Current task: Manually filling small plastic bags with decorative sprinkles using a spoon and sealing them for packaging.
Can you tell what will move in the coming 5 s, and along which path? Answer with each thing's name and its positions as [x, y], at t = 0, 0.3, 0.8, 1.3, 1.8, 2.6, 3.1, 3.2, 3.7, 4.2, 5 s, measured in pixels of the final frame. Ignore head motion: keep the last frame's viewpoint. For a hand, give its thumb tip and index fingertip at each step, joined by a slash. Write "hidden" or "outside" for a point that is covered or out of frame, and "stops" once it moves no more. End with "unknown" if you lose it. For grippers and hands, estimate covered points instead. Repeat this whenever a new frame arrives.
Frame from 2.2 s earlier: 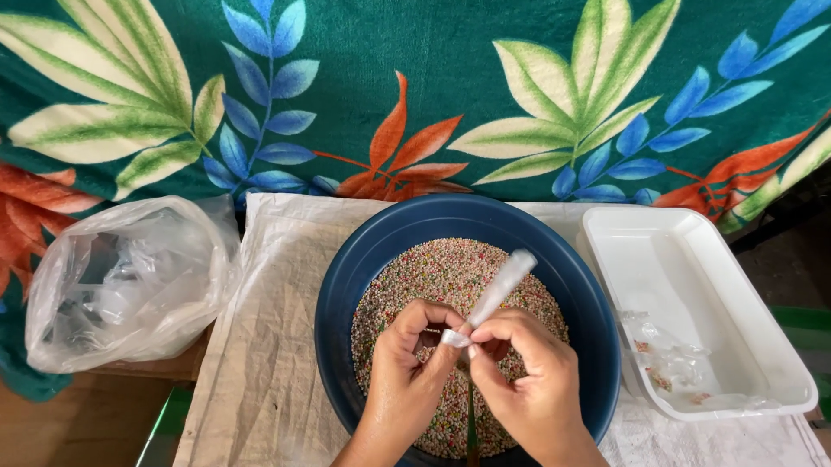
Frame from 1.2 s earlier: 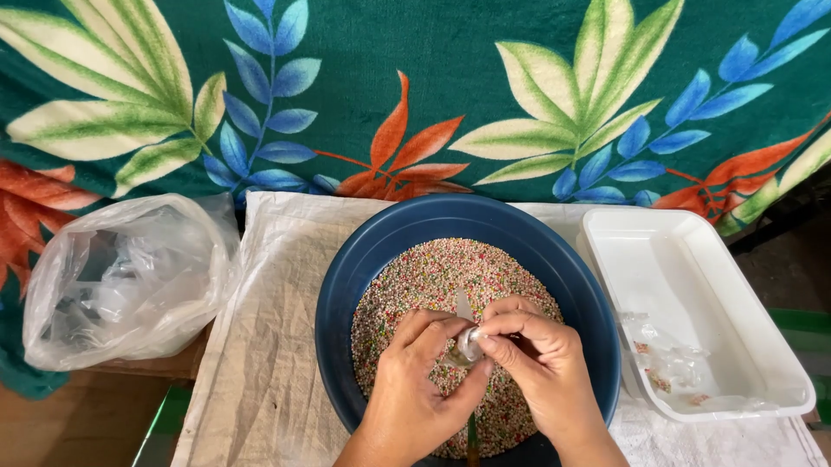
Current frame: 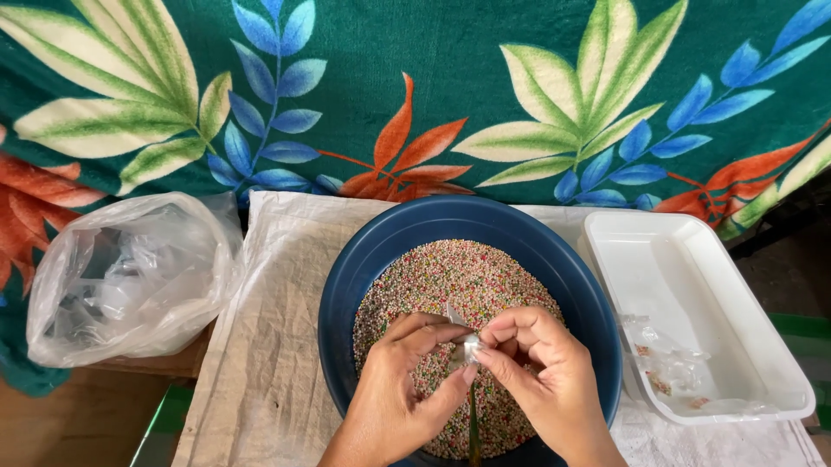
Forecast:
gold metal spoon: [473, 413] [473, 413] [473, 413] [473, 413] [473, 413] [473, 413] [473, 413] [473, 413] [473, 413] [473, 413] [503, 366]
small clear plastic bag: [469, 342] [468, 347] [476, 340] [485, 344] [657, 330] hidden hidden hidden hidden hidden hidden
small clear plastic bag: hidden hidden hidden hidden hidden [135, 195] [169, 210] [173, 183] [465, 361] [446, 349] [433, 337]
left hand: [471, 370]/[473, 335] [461, 354]/[463, 345] [482, 369]/[468, 344] [461, 353]/[460, 343] [173, 264]/[174, 249] [171, 228]/[162, 233] [162, 207]/[123, 164] [181, 214]/[154, 156] [434, 403]/[478, 366] [447, 346]/[445, 358] [430, 341]/[430, 338]
right hand: [478, 353]/[489, 333] [482, 353]/[491, 331] [499, 352]/[510, 337] [504, 341]/[503, 323] [665, 315]/[662, 299] [499, 376]/[488, 353] [509, 381]/[502, 352] [505, 383]/[496, 357] [501, 340]/[491, 286] [484, 380]/[462, 348] [528, 338]/[518, 328]

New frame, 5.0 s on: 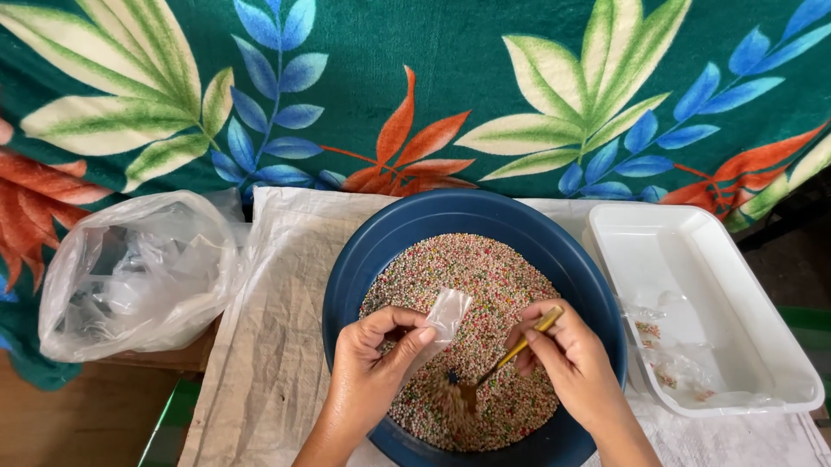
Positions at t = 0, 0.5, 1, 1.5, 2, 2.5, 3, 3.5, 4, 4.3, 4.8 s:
gold metal spoon: [504, 359] [576, 311] [588, 278] [598, 310] [536, 319] [584, 280] [553, 323] [480, 403] stops
small clear plastic bag: [435, 331] [434, 351] [442, 352] [437, 362] [432, 363] [424, 368] [420, 355] [483, 283] [492, 276] [484, 319] [497, 294]
left hand: [432, 335]/[432, 332] [434, 341]/[443, 320] [440, 345]/[455, 322] [459, 346]/[449, 290] [460, 338]/[458, 318] [450, 335]/[451, 313] [446, 327]/[442, 301] [498, 288]/[495, 268] [489, 291]/[492, 253] [496, 305]/[496, 297] [503, 307]/[514, 327]
right hand: [530, 332]/[521, 322] [642, 291]/[636, 276] [661, 250]/[661, 239] [685, 308]/[687, 294] [574, 306]/[568, 302] [666, 278]/[661, 267] [633, 370]/[599, 366] [533, 309]/[527, 271] [526, 272]/[523, 273] [526, 281]/[512, 267] [531, 270]/[524, 272]

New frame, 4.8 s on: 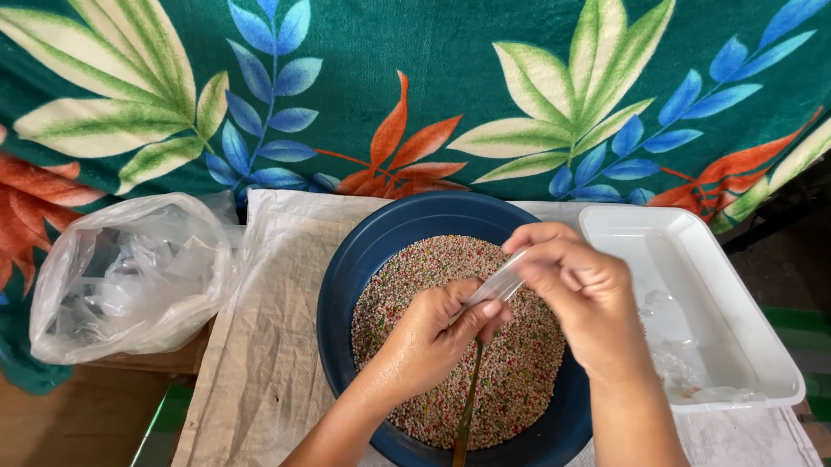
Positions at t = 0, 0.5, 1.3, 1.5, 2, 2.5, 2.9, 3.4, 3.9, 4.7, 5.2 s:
small clear plastic bag: [491, 291] [533, 299] [525, 315] [500, 334] [477, 340] [491, 358] [480, 309] [496, 321] [479, 318] [478, 343] [494, 359]
left hand: [496, 303]/[507, 323] [483, 350]/[481, 380] [471, 353]/[466, 389] [447, 355]/[438, 395] [456, 291]/[455, 291] [506, 355]/[500, 350] [477, 313]/[473, 326] [488, 333]/[482, 334] [488, 337]/[488, 328] [471, 339]/[470, 343] [478, 351]/[476, 349]
right hand: [523, 267]/[517, 268] [643, 215]/[636, 213] [502, 317]/[486, 347] [573, 288]/[568, 310] [595, 341]/[587, 408] [576, 301]/[564, 353] [450, 376]/[449, 369] [494, 349]/[486, 348] [506, 346]/[496, 328] [501, 352]/[501, 350] [516, 345]/[519, 337]

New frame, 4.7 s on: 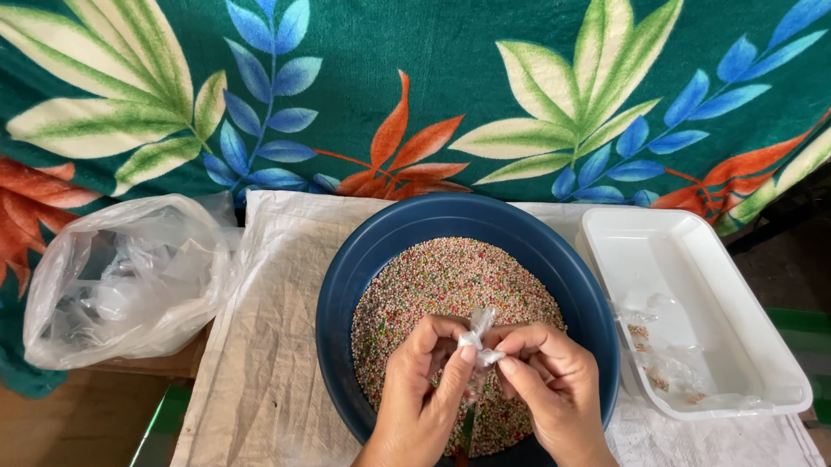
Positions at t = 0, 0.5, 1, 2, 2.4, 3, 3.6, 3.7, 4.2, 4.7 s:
small clear plastic bag: [478, 350] [494, 366] [499, 367] [487, 365] [473, 356] [482, 374] [510, 401] [514, 403] [564, 385] [660, 326]
left hand: [471, 346]/[470, 350] [479, 358]/[477, 356] [481, 367]/[489, 330] [483, 370]/[482, 352] [460, 345]/[458, 353] [463, 350]/[461, 363] [489, 380]/[487, 389] [495, 381]/[494, 397] [545, 399]/[537, 404] [142, 273]/[164, 264]
right hand: [502, 359]/[502, 357] [517, 351]/[520, 343] [537, 365]/[534, 357] [500, 360]/[505, 348] [484, 377]/[493, 356] [503, 365]/[495, 355] [533, 413]/[521, 404] [537, 415]/[525, 406] [605, 402]/[595, 377] [678, 313]/[684, 294]

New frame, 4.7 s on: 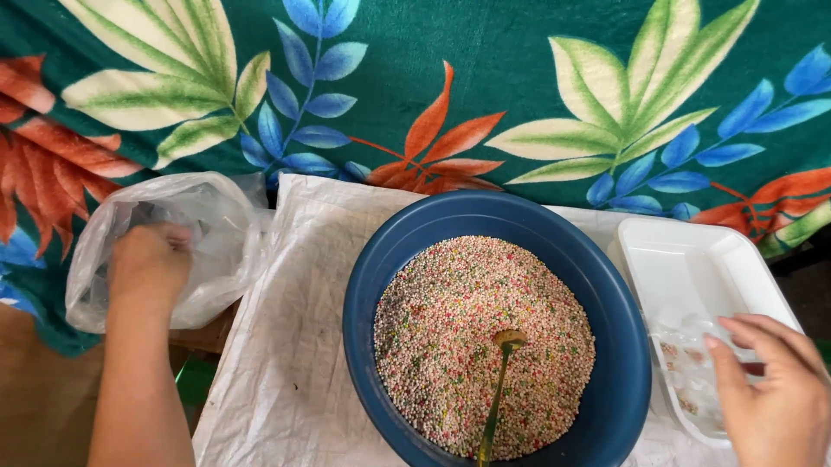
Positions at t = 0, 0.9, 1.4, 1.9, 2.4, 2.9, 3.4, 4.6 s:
gold metal spoon: [499, 393] [499, 393] [499, 393] [558, 374] [541, 383] [643, 304] [682, 347] [509, 439]
small clear plastic bag: hidden [463, 329] [478, 361] [431, 359] [426, 352] [438, 357] [438, 360] [498, 357]
left hand: [172, 249]/[193, 241] [486, 393]/[484, 392] [485, 338]/[498, 337] [464, 313]/[447, 317] [453, 318]/[461, 305] [474, 342]/[465, 338] [473, 336]/[470, 319] [521, 354]/[520, 321]
right hand: [716, 336]/[724, 317] [506, 356]/[471, 324] [487, 373]/[469, 375] [530, 386]/[518, 381] [557, 354]/[545, 335] [711, 293]/[711, 270] [746, 365]/[755, 344] [561, 308]/[552, 312]

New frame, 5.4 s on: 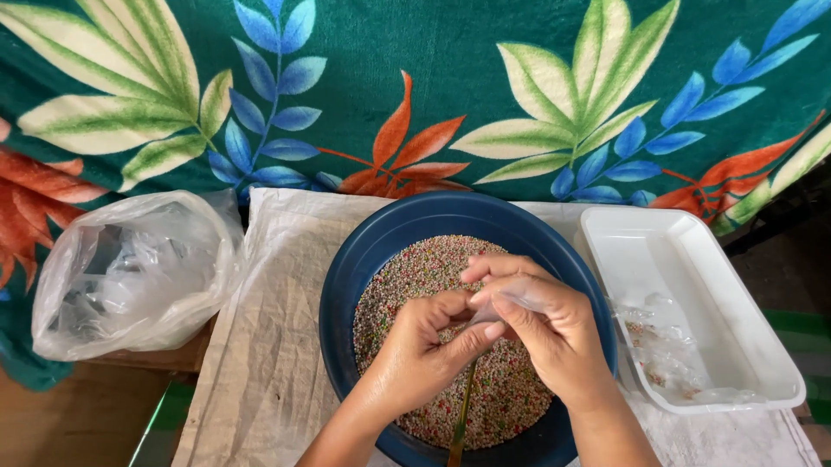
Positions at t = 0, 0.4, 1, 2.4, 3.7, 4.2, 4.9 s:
small clear plastic bag: [493, 306] [530, 307] [505, 310] [499, 377] [486, 328] [482, 338] [480, 349]
left hand: [502, 328]/[509, 325] [500, 330]/[501, 361] [461, 347]/[469, 382] [504, 373]/[498, 361] [482, 346]/[480, 348] [498, 372]/[502, 369] [477, 350]/[477, 355]
right hand: [501, 298]/[471, 305] [599, 254]/[568, 262] [565, 288]/[543, 226] [515, 351]/[486, 359] [492, 366]/[489, 364] [497, 352]/[504, 352] [500, 363]/[499, 367]

